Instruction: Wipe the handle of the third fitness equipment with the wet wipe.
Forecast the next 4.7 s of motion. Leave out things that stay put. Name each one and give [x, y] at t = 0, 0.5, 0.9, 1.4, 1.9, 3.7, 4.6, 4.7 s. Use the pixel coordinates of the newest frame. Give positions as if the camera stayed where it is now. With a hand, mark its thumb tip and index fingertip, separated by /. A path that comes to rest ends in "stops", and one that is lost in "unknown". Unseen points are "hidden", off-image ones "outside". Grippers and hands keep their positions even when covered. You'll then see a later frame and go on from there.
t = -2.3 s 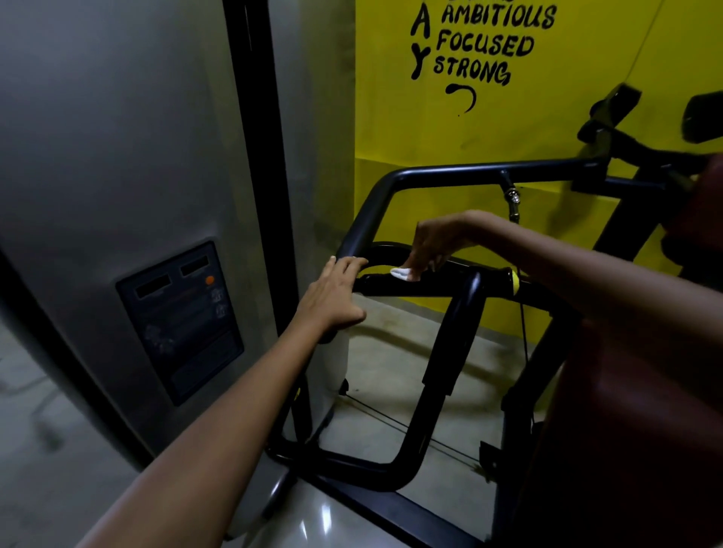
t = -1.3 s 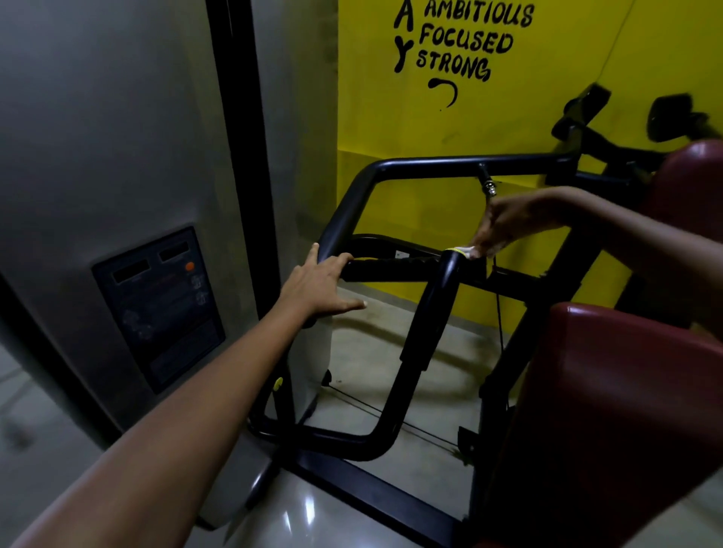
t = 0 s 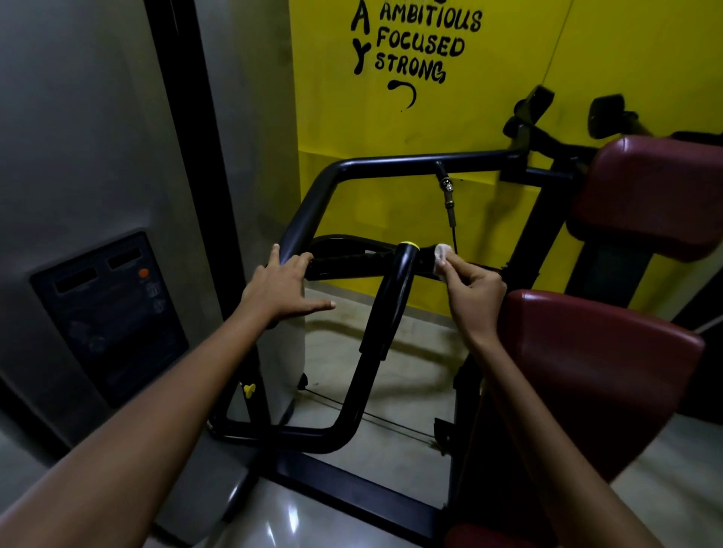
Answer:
white wet wipe: [442, 259] [437, 245] [429, 240] [440, 254] [386, 255] [410, 243] hidden hidden
right hand: [441, 255]/[445, 245] [443, 248]/[445, 238] [434, 241]/[431, 235] [438, 271]/[441, 246] [396, 254]/[388, 253] [418, 254]/[412, 256] unknown

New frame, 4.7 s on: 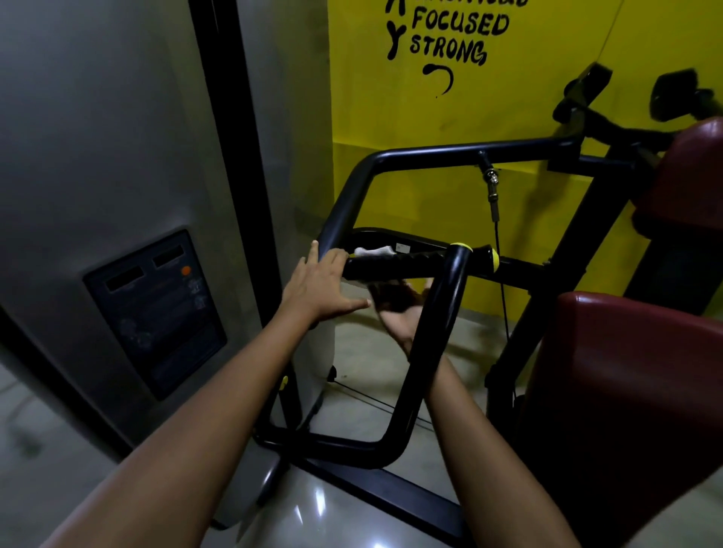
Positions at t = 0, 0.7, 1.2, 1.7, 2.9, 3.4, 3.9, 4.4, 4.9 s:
white wet wipe: hidden [389, 251] [356, 285] [479, 281] [406, 253] [420, 255] [433, 257] [487, 253] [455, 255]
left hand: [371, 298]/[346, 247] [364, 301]/[350, 245] [351, 302]/[351, 249] [350, 301]/[352, 250] [351, 302]/[351, 247] [351, 298]/[349, 244] [350, 297]/[347, 251] [374, 301]/[342, 249] [383, 305]/[340, 253]

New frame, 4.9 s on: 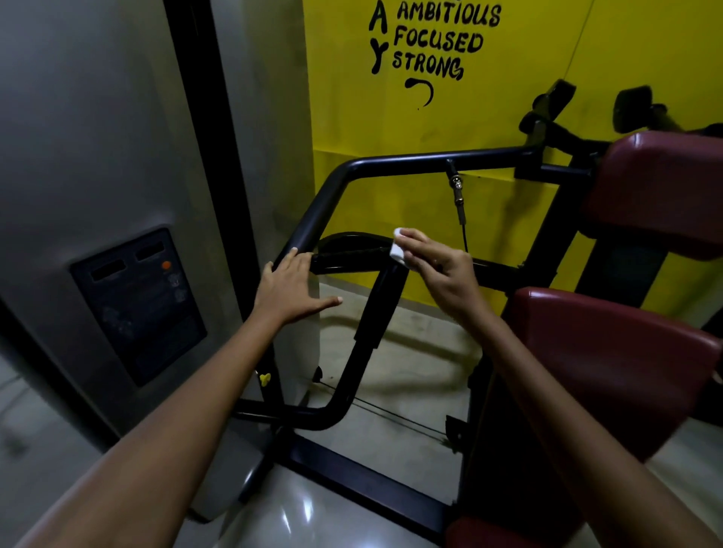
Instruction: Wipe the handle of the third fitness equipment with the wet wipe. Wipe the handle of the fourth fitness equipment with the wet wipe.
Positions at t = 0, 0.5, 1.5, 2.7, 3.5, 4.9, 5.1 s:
white wet wipe: [399, 247] [395, 238] outside outside outside outside outside
left hand: [343, 295]/[307, 249] [334, 325]/[304, 275] outside outside outside outside outside
right hand: [406, 253]/[397, 232] [398, 233]/[398, 227] outside outside outside outside outside

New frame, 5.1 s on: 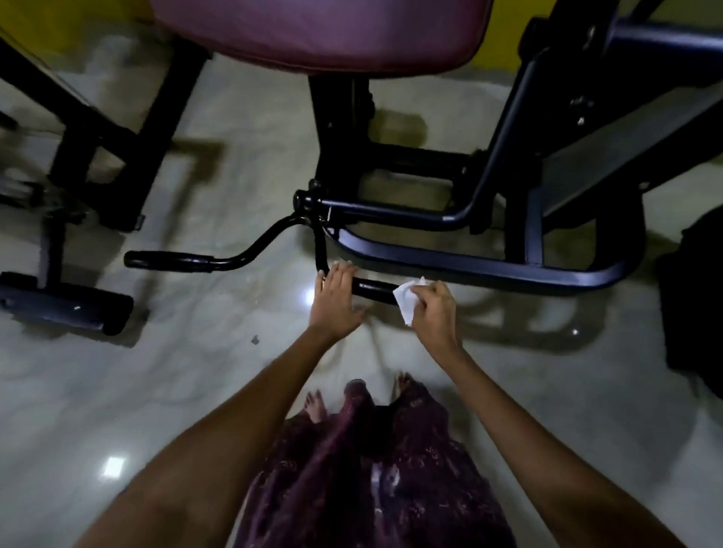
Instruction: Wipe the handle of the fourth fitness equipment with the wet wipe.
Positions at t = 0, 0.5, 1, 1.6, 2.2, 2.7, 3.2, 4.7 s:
white wet wipe: [408, 299] [418, 292] [406, 285] [407, 297] [380, 297] [385, 298] [362, 288] [390, 294]
left hand: [364, 308]/[352, 268] [343, 312]/[348, 271] [344, 323]/[349, 269] [343, 325]/[351, 271] [334, 328]/[347, 266] [333, 329]/[344, 264] [331, 328]/[341, 266] [338, 340]/[341, 268]
right hand: [419, 305]/[410, 296] [428, 327]/[427, 292] [402, 293]/[417, 273] [387, 307]/[419, 279] [356, 316]/[389, 278] [357, 307]/[395, 275] [341, 298]/[375, 266] [371, 300]/[399, 275]

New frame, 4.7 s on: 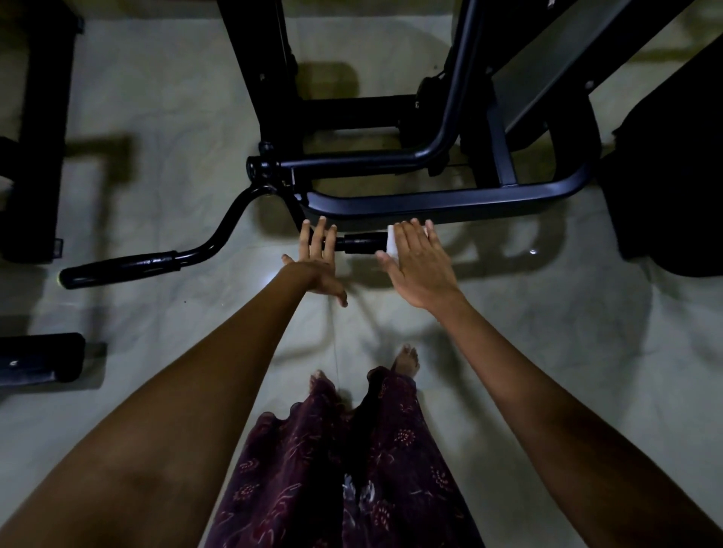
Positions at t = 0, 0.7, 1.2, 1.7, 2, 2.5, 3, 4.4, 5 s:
white wet wipe: [392, 241] [368, 245] [366, 246] [362, 246] [362, 248] [373, 249] [349, 250] [387, 250] [388, 249]
left hand: [346, 305]/[327, 229] [337, 288]/[327, 226] [330, 256]/[329, 232] [335, 236]/[330, 226] [335, 245]/[328, 225] [344, 250]/[328, 226] [347, 252]/[328, 225] [344, 275]/[328, 228] [340, 271]/[330, 228]
right hand: [374, 252]/[395, 219] [378, 243]/[372, 221] [375, 254]/[368, 227] [372, 256]/[367, 228] [370, 256]/[366, 229] [375, 259]/[379, 231] [359, 258]/[357, 234] [391, 260]/[385, 230] [399, 257]/[400, 232]

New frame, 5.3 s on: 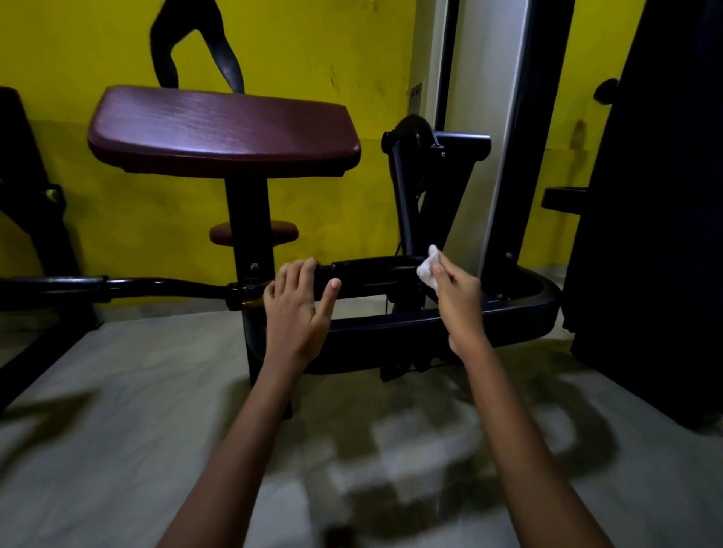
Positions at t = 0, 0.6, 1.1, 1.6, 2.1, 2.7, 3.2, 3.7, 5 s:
white wet wipe: [429, 268] [435, 280] [421, 286] [364, 294] [374, 287] [424, 278] [424, 266] [416, 267] [404, 258]
left hand: [333, 279]/[316, 264] [329, 280]/[315, 264] [329, 280]/[315, 263] [314, 275]/[313, 261] [314, 279]/[314, 262] [319, 278]/[315, 262] [319, 279]/[316, 263] [321, 278]/[314, 262] [327, 279]/[316, 261]
right hand: [433, 264]/[431, 249] [437, 278]/[429, 260] [411, 286]/[418, 282] [364, 296]/[372, 290] [379, 285]/[378, 280] [432, 276]/[440, 253] [433, 261]/[427, 247] [414, 281]/[405, 245] [406, 250]/[415, 271]

